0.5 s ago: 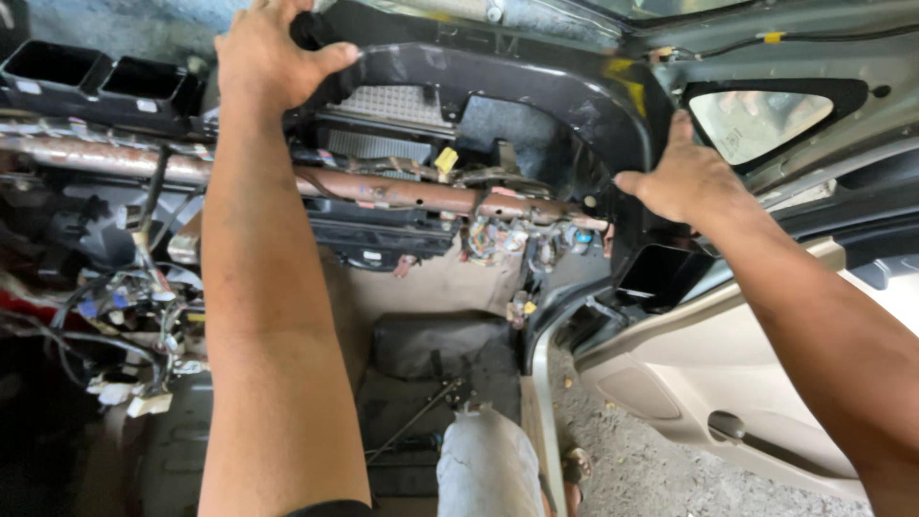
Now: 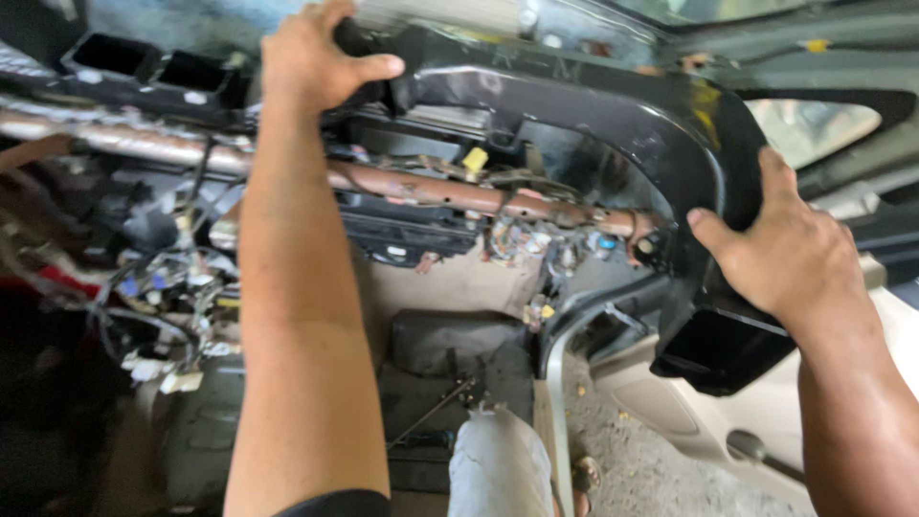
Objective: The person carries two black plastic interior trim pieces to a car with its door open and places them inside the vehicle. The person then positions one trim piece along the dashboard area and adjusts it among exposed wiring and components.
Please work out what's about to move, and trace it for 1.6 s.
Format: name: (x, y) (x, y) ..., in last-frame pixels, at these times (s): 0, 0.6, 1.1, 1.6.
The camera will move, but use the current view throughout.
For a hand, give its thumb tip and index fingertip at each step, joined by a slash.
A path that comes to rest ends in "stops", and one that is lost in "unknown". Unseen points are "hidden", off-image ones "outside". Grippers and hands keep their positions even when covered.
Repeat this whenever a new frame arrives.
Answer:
curved black plastic air duct: (639, 115) (652, 83) (571, 292) (487, 319)
right hand: (689, 218)/(779, 142) (700, 277)/(765, 255) (645, 322)/(673, 287) (556, 341)/(555, 286)

